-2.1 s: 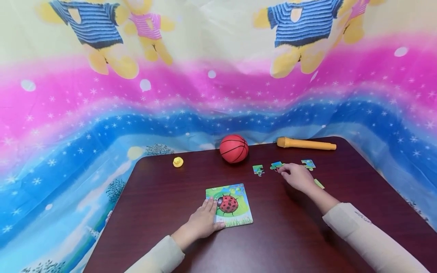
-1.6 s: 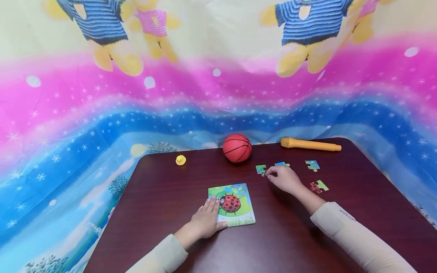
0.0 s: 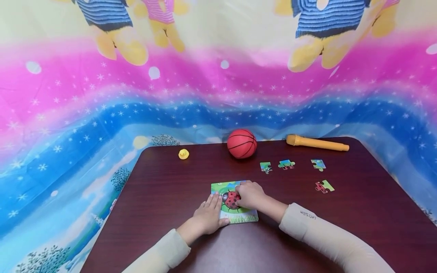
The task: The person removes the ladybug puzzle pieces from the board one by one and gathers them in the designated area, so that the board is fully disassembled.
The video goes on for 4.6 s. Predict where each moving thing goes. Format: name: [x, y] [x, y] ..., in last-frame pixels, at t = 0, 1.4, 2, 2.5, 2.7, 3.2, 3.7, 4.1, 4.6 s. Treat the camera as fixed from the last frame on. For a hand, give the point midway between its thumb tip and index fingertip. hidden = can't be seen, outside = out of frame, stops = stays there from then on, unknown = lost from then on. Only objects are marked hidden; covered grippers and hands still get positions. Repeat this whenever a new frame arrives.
red black-spotted puzzle piece: [233, 200] [233, 200] [233, 199] [234, 198] [234, 197] [238, 188] [279, 184] [289, 186] [293, 186]
right hand: [239, 203] [239, 197] [239, 197] [237, 198] [237, 197] [246, 186] [283, 179] [294, 182] [300, 183]

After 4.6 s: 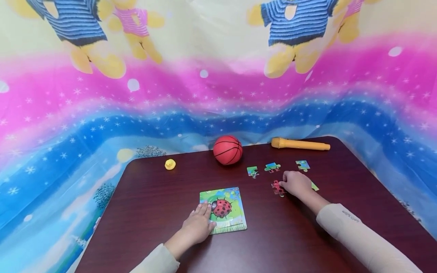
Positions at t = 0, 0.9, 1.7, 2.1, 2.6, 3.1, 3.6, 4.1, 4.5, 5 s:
green puzzle piece with ladybug head: [212, 206] [212, 206] [212, 206] [212, 206] [212, 206] [209, 208] [209, 208] [208, 209] [208, 210] [220, 192]
left hand: [216, 215] [215, 216] [214, 214] [211, 212] [207, 214] unknown
right hand: [285, 185] [295, 186] [242, 210] [232, 219] [212, 213] [212, 211] [212, 207] [213, 208] [211, 208] [228, 190]

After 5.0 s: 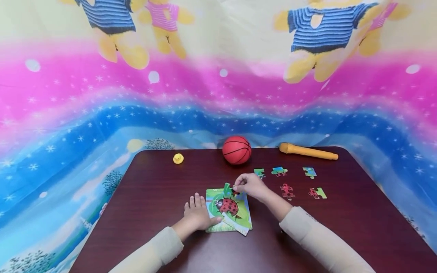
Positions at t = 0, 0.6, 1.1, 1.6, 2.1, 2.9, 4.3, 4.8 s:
green puzzle piece with ladybug head: [229, 190] [258, 190] stops
right hand: [237, 188] [265, 186] [266, 185] [237, 227] [238, 228] [233, 228] [245, 218] [249, 224]

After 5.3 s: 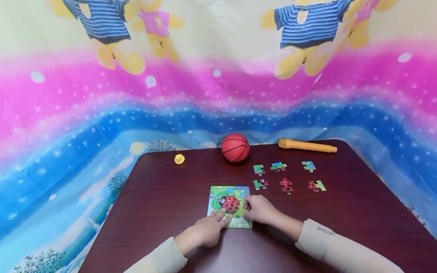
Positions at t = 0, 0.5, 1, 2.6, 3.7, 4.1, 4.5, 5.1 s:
light green and white corner puzzle piece: [241, 214] [253, 209] [301, 197] [326, 204] stops
green and white edge puzzle piece with ladybug legs: [231, 219] [231, 219] [231, 219] [231, 219] [231, 219] [228, 218] [231, 215] [275, 201]
right hand: [247, 215] [259, 206] [308, 195] [308, 188] [234, 220] [234, 218] [236, 211] [279, 195]

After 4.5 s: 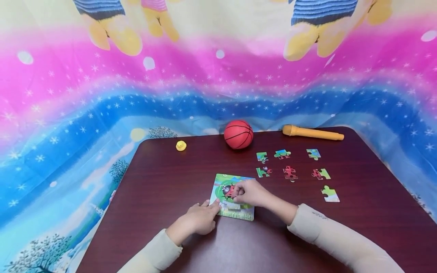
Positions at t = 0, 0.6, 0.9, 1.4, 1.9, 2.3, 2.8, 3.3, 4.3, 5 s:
square ladybug puzzle board: [232, 196] [232, 196] [232, 196] [232, 196] [229, 196] [223, 191] [221, 187] [220, 186] [215, 187] [215, 187]
green and white edge puzzle piece with ladybug legs: [232, 203] [278, 190] [286, 191] [289, 192] [287, 191] stops
mostly white corner puzzle piece with green leaf: [219, 206] [219, 206] [219, 206] [219, 206] [219, 206] [219, 206] [219, 206] [219, 206] [192, 187] hidden
right hand: [237, 200] [282, 185] [290, 185] [292, 188] [290, 186] [290, 185] [233, 193] [210, 199] [207, 189] unknown

